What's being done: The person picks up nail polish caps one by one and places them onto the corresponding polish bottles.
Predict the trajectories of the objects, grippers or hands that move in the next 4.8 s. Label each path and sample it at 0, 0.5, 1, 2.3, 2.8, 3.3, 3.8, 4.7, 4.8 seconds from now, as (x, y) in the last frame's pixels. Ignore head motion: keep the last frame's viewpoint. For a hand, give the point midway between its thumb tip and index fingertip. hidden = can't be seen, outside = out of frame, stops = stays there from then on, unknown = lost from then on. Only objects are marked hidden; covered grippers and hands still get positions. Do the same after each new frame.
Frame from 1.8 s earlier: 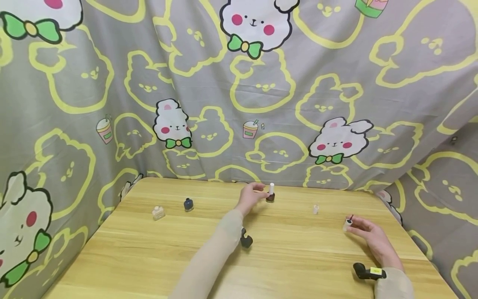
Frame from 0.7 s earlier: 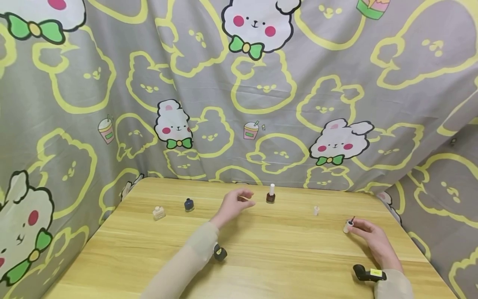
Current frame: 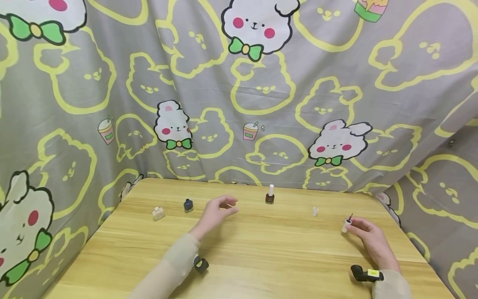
dark blue nail polish bottle: (188, 206) (188, 206) (188, 206) (188, 203) (188, 204) (188, 204) (190, 204) (206, 203) (208, 203)
white polish cap with dark brush: (347, 224) (344, 222) (338, 219) (312, 215) (300, 217) (292, 220) (292, 220) (289, 217) (289, 216)
left hand: (239, 206) (225, 208) (216, 209) (189, 201) (187, 203) (190, 205) (190, 206) (208, 206) (210, 205)
right hand: (348, 224) (345, 222) (340, 221) (313, 216) (300, 220) (292, 222) (291, 222) (288, 219) (288, 219)

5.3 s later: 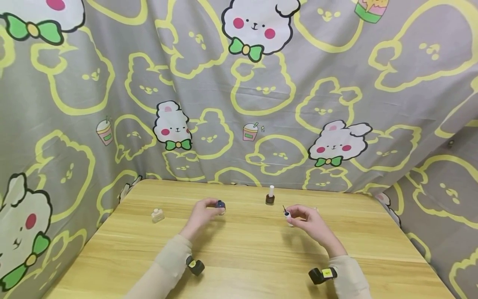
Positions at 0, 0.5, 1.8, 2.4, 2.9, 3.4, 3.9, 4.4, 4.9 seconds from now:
dark blue nail polish bottle: (220, 205) (233, 207) (251, 215) (254, 218) (257, 222) (258, 224) stops
white polish cap with dark brush: (288, 216) (287, 215) (287, 214) (282, 214) (280, 217) (279, 219) (275, 222) (271, 223) (269, 220)
left hand: (222, 208) (234, 210) (254, 218) (259, 223) (261, 226) (263, 227) stops
right hand: (287, 218) (287, 217) (284, 213) (278, 216) (276, 219) (274, 222) (271, 224) (268, 225) (266, 221)

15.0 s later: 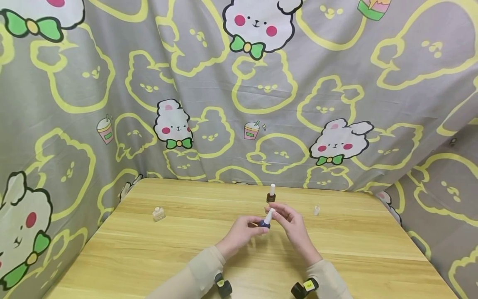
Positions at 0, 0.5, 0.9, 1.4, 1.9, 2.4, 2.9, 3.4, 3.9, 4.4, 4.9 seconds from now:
dark blue nail polish bottle: (264, 225) (264, 225) (265, 225) (263, 224) (259, 219) (254, 210) (251, 204) (250, 198) (248, 193) stops
white polish cap with dark brush: (269, 217) (270, 217) (269, 217) (269, 217) (264, 211) (257, 202) (254, 195) (251, 190) (250, 185) stops
left hand: (269, 228) (269, 229) (269, 230) (268, 229) (263, 222) (257, 213) (253, 206) (252, 200) (250, 195) stops
right hand: (271, 209) (270, 211) (270, 212) (270, 212) (275, 209) (290, 201) (307, 195) (322, 193) (333, 197) (329, 205) (323, 207)

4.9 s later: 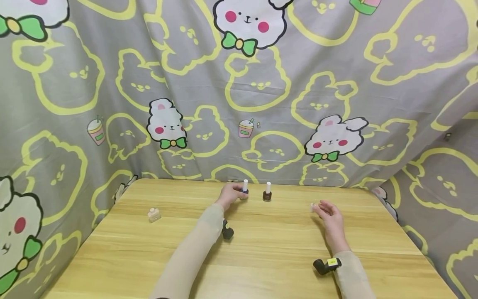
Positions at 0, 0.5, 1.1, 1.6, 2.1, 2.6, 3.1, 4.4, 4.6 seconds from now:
left hand: (247, 194) (247, 194) (245, 193) (236, 191) (227, 194) (218, 201) (204, 205) (179, 210) (173, 210)
right hand: (319, 205) (317, 205) (316, 207) (315, 208) (314, 208) (315, 206) (314, 204) (304, 202) (304, 202)

